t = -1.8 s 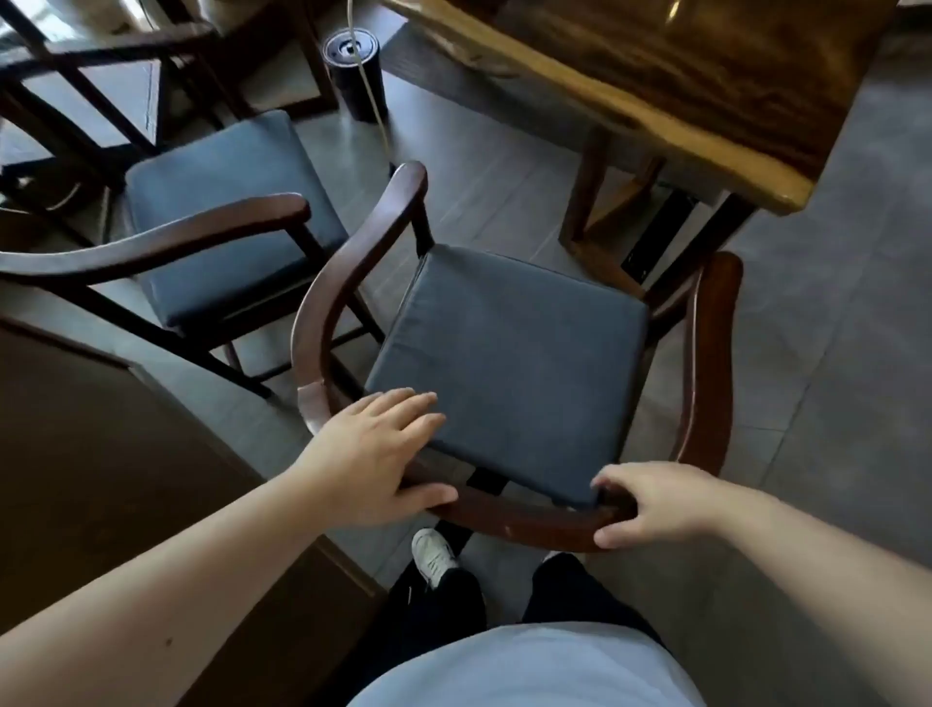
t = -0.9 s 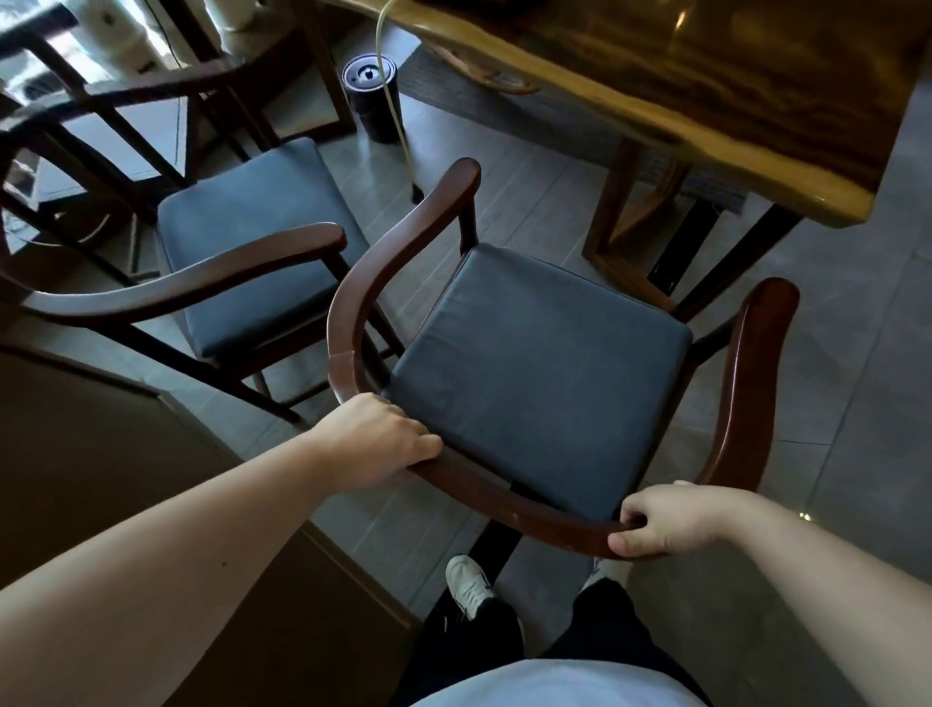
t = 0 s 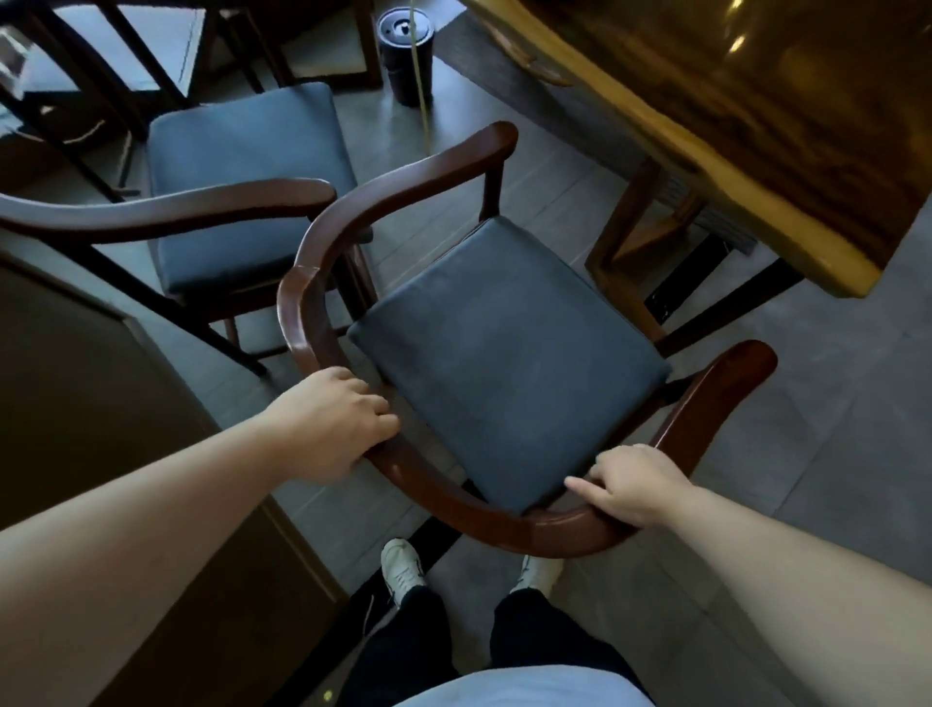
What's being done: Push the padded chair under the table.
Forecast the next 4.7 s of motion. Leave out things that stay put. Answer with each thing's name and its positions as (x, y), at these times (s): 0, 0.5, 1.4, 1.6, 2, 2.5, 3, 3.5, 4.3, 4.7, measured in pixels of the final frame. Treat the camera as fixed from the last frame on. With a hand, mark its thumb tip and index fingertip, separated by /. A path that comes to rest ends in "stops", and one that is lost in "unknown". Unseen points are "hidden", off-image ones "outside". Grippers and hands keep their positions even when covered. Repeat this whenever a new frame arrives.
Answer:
armchair with blue padded seat: (507, 361) (499, 365) (543, 354) (538, 353) (539, 327) (538, 325) (541, 326) (539, 328) (548, 323) (546, 331)
left hand: (377, 449)/(391, 436) (466, 513)/(477, 495) (463, 439)/(472, 420) (447, 417)/(450, 416) (433, 352)/(441, 338) (414, 347)/(419, 327) (422, 347)/(425, 333) (441, 361)/(454, 346) (477, 359)/(476, 345) (464, 359)/(493, 296)
right hand: (563, 480)/(598, 495) (618, 469)/(647, 471) (591, 511)/(591, 453) (586, 512)/(567, 472) (532, 451)/(534, 424) (537, 444)/(534, 414) (540, 444)/(535, 420) (607, 482)/(607, 458) (651, 463)/(640, 455) (574, 415)/(565, 362)

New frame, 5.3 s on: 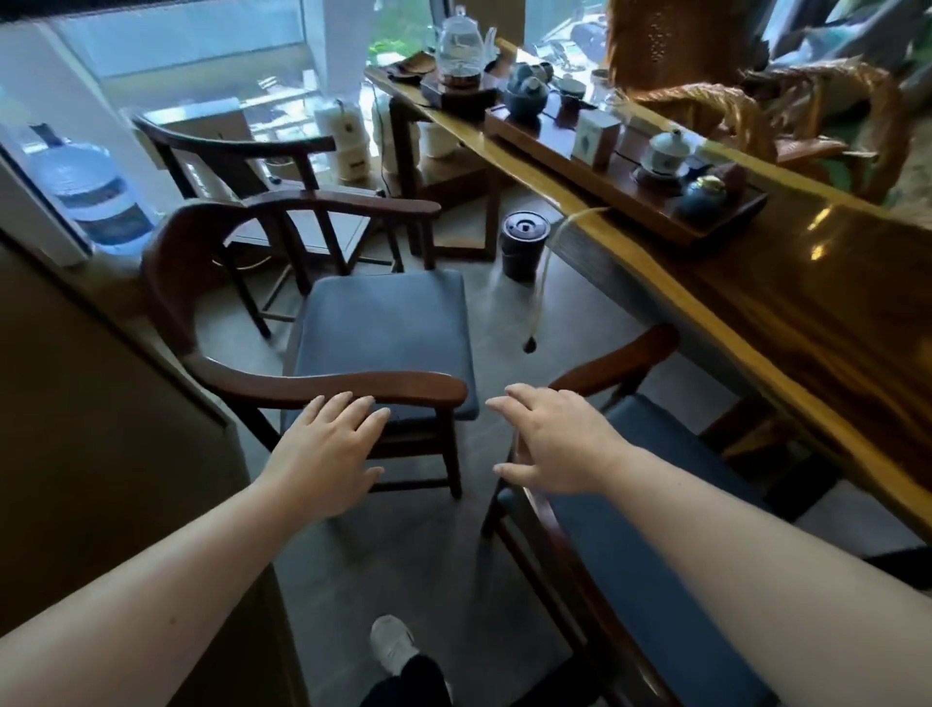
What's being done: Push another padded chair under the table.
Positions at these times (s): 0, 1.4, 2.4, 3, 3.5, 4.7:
armchair with blue padded seat: (371, 343) (358, 332) (406, 342) (421, 334) (407, 329) (434, 321)
left hand: (388, 464)/(388, 399) (232, 407)/(250, 365) (326, 422)/(328, 402) (349, 368)/(355, 350) (245, 339)/(281, 318) (293, 324)/(294, 301)
right hand: (491, 465)/(489, 393) (313, 414)/(309, 372) (434, 420)/(423, 403) (385, 411)/(391, 387) (289, 405)/(320, 381) (375, 397)/(379, 382)

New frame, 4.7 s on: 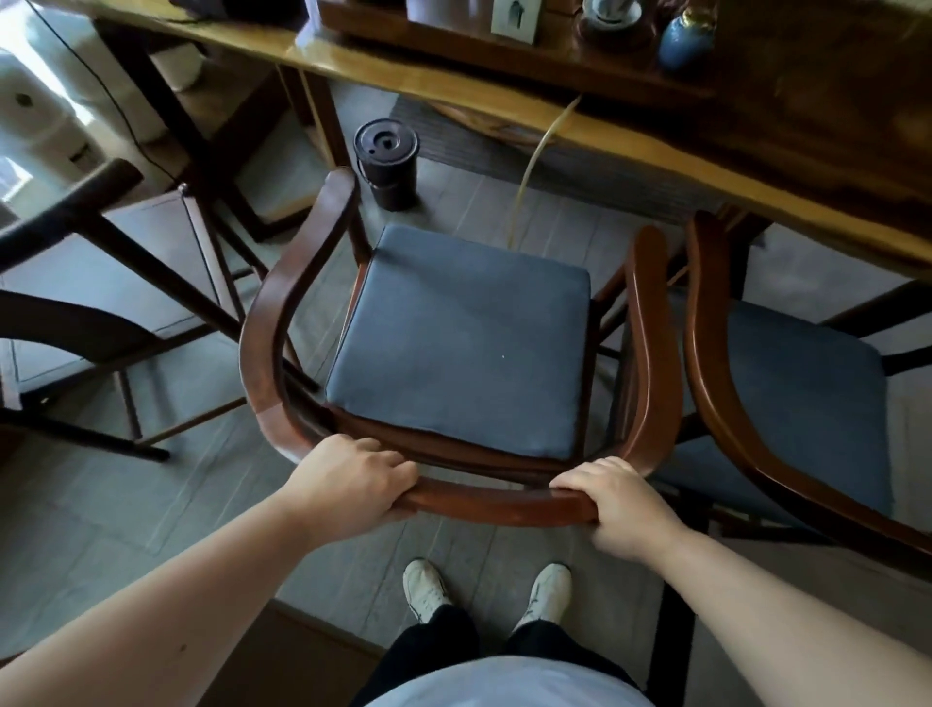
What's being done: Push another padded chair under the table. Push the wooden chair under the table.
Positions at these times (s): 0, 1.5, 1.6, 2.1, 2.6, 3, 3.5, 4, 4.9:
armchair with blue padded seat: (463, 346) (476, 287) (479, 289) (479, 303) (366, 229) stops
wooden chair with bare seat: (109, 292) (109, 292) (109, 292) (109, 292) (109, 292) (109, 292) (109, 292) (109, 292) outside
left hand: (406, 517)/(385, 490) (434, 409)/(417, 383) (432, 410)/(416, 382) (432, 408)/(415, 382) (403, 404)/(392, 333) (222, 363)/(185, 300) (21, 311)/outside outside outside
right hand: (592, 524)/(552, 493) (620, 421)/(623, 405) (620, 422)/(623, 409) (619, 442)/(611, 429) (487, 421)/(458, 356) (289, 345)/(245, 272) (143, 278)/(95, 207) outside outside/(9, 283)

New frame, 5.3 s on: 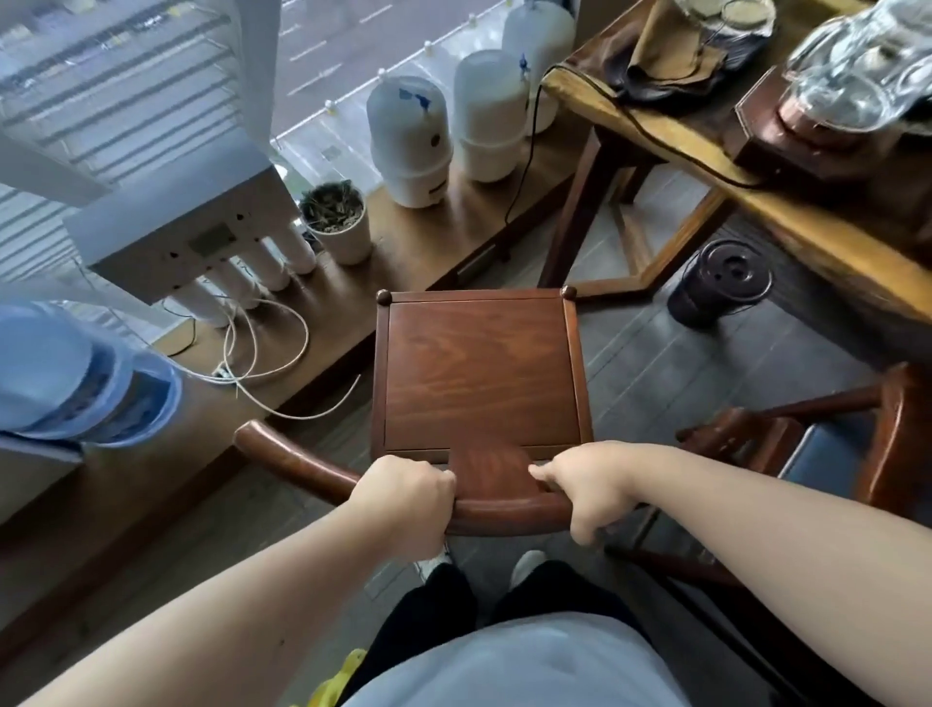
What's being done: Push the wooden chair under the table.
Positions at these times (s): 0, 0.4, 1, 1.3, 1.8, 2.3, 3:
wooden chair with bare seat: (481, 382) (478, 381) (554, 390) (592, 382) (614, 374) (612, 372) (627, 374)
left hand: (425, 519)/(430, 502) (429, 519)/(433, 506) (505, 501)/(511, 485) (539, 444)/(545, 437) (559, 377)/(567, 380) (541, 370)/(549, 374) (558, 374)/(566, 373)
right hand: (583, 534)/(537, 472) (591, 538)/(604, 535) (659, 573)/(666, 564) (675, 544)/(685, 546) (676, 492)/(682, 497) (644, 490)/(652, 492) (653, 482)/(659, 456)

